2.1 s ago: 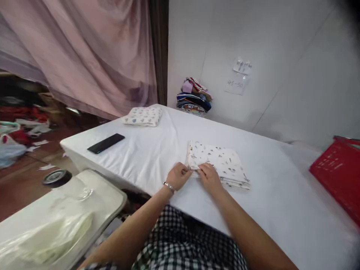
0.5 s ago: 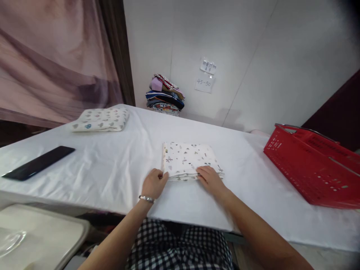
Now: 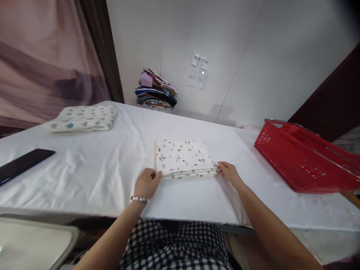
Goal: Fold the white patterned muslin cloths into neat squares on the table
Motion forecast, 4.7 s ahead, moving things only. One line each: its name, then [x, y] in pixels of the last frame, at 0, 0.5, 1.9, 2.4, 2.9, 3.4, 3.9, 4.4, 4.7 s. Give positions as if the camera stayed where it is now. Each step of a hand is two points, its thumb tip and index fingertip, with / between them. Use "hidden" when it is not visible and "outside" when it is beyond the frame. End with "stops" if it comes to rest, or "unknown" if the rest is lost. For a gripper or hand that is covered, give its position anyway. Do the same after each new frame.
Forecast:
left hand: [160, 172]/[156, 179] [160, 173]/[156, 179] [158, 173]/[155, 180] [158, 176]/[157, 171] [159, 181]/[170, 171] [181, 173]/[181, 163] [174, 169]/[176, 162] [170, 153]/[166, 145] [171, 152]/[166, 145]
right hand: [219, 164]/[216, 165] [215, 162]/[215, 160] [212, 166]/[214, 167] [215, 169]/[215, 162] [193, 180]/[187, 169] [194, 182]/[187, 174] [180, 185]/[175, 170] [182, 190]/[177, 173] [192, 150]/[193, 141]

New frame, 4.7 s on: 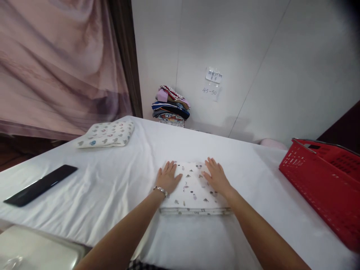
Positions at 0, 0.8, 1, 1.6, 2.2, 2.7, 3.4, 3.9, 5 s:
white muslin cloth with small animal and plant prints: [194, 187] [195, 186] [196, 186] [203, 185] [207, 186] [208, 186] [207, 185] [206, 185] [209, 184]
left hand: [181, 174]/[177, 165] [175, 177]/[168, 165] [171, 183]/[163, 173] [180, 183]/[174, 169] [179, 182]/[173, 170] [188, 195]/[190, 191] [184, 195]/[187, 193] [185, 193]/[185, 193] [197, 175]/[191, 168]
right hand: [204, 175]/[205, 163] [218, 179]/[221, 171] [223, 185]/[226, 177] [230, 184]/[233, 177] [238, 208]/[239, 195] [207, 203]/[203, 198] [204, 206]/[200, 200] [204, 205]/[199, 201] [215, 200]/[213, 189]

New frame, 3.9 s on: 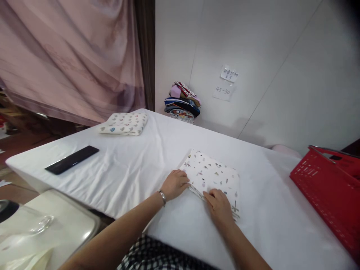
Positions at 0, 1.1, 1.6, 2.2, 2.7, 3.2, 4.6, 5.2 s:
white muslin cloth with small animal and plant prints: [211, 179] [214, 179] [212, 181] [209, 180] [211, 181] [210, 179] [210, 177] [209, 171]
left hand: [191, 183]/[191, 184] [203, 169]/[198, 163] [198, 169]/[193, 159] [197, 169]/[192, 158] [197, 168]/[192, 158] [189, 164]/[184, 157] [179, 183]/[189, 174] [184, 181]/[191, 169]
right hand: [208, 197]/[203, 193] [218, 195]/[217, 184] [211, 174]/[212, 164] unknown

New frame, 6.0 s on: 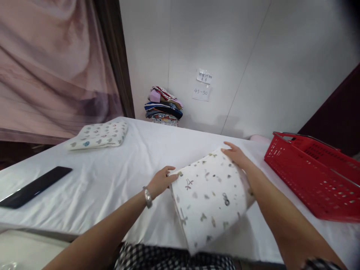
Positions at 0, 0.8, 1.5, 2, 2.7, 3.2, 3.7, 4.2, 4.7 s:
white muslin cloth with small animal and plant prints: [211, 197] [184, 184] [186, 184] [187, 182] [184, 185] stops
left hand: [178, 175]/[176, 170] [156, 171]/[156, 172] [155, 170]/[157, 172] [155, 170]/[157, 172] [156, 172]/[158, 170] [157, 174]/[156, 172] [156, 172]/[155, 174] stops
right hand: [222, 151]/[224, 144] [189, 152]/[190, 150] [180, 165]/[182, 157] [167, 173]/[170, 163] [185, 158]/[180, 157] [183, 155]/[182, 156] [184, 155]/[181, 155] [187, 152]/[185, 153] [186, 152]/[185, 152]

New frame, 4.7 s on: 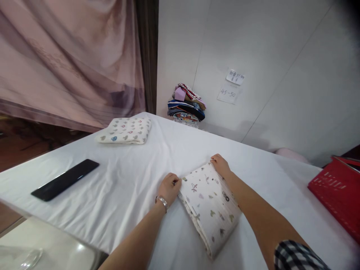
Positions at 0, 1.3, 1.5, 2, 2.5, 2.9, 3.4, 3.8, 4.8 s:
white muslin cloth with small animal and plant prints: [210, 205] [214, 201] [215, 199] [217, 199] [214, 197] [212, 195] [220, 203] [220, 199] [224, 200]
left hand: [180, 180]/[179, 185] [179, 180]/[179, 185] [178, 178]/[178, 183] [195, 195]/[197, 185] [191, 192]/[195, 183] [192, 193]/[196, 184] [178, 196]/[178, 194] [182, 187]/[175, 182] [196, 190]/[195, 178]
right hand: [212, 160]/[210, 160] [196, 178]/[198, 167] [190, 184]/[192, 172] [193, 185]/[194, 172] [229, 186]/[229, 177] [229, 190]/[228, 181] [218, 227]/[211, 220] [205, 245]/[199, 224] [207, 247]/[197, 234]

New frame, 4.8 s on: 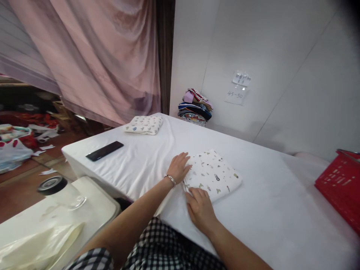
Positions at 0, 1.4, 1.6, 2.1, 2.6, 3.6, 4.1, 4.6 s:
left hand: [189, 166]/[189, 158] [188, 169]/[190, 164] [188, 169]/[190, 164] [187, 169]/[190, 164] [189, 171]/[190, 165] [201, 218]/[205, 195] [185, 186]/[192, 177] [184, 176]/[188, 171]
right hand: [191, 203]/[185, 194] [197, 160]/[200, 153] [198, 158]/[202, 152] [219, 172]/[220, 168] [237, 176]/[240, 174] [241, 176]/[245, 174] [212, 191]/[209, 185] [199, 208]/[194, 192]

